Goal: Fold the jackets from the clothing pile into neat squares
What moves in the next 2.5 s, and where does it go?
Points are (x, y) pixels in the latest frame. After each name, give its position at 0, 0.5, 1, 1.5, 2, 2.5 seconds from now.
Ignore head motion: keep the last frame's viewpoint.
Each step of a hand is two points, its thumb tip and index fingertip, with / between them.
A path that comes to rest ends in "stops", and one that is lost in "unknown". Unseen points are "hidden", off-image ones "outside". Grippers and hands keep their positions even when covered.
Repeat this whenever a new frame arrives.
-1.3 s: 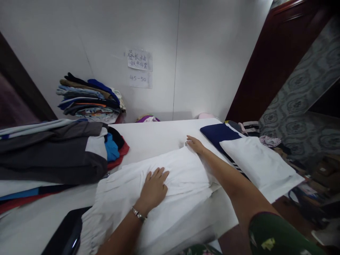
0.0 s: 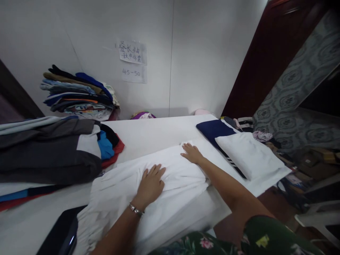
right hand: (181, 154)/(181, 147) (185, 145)/(185, 142) (218, 177)/(214, 166) (209, 172)/(206, 163) (199, 157)/(198, 145) (183, 153)/(184, 146)

